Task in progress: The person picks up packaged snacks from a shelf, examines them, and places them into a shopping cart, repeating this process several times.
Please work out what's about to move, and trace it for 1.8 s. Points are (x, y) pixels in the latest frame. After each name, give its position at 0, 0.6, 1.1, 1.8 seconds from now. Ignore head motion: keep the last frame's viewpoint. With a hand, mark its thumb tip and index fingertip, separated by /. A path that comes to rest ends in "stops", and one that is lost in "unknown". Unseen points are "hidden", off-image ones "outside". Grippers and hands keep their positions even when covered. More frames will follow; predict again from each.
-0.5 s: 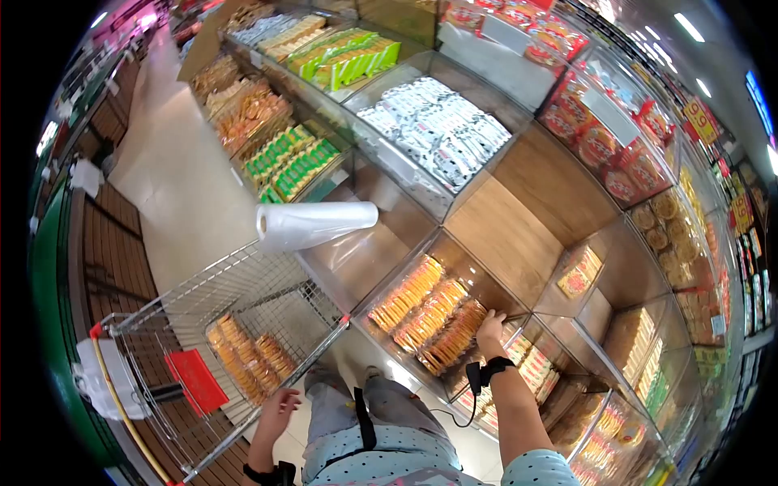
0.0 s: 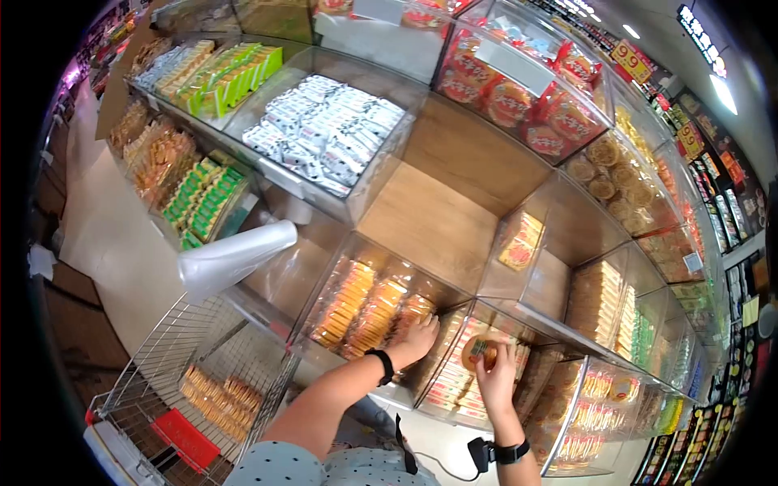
round pastry in clear wrapper: (480, 352) (420, 360) (391, 385) hidden
left hand: (430, 336)/(434, 324) (382, 380)/(405, 361) (389, 365)/(395, 360) (382, 386)/(370, 371)
right hand: (482, 356)/(491, 344) (429, 375)/(428, 364) (394, 398)/(389, 387) (387, 382)/(392, 381)

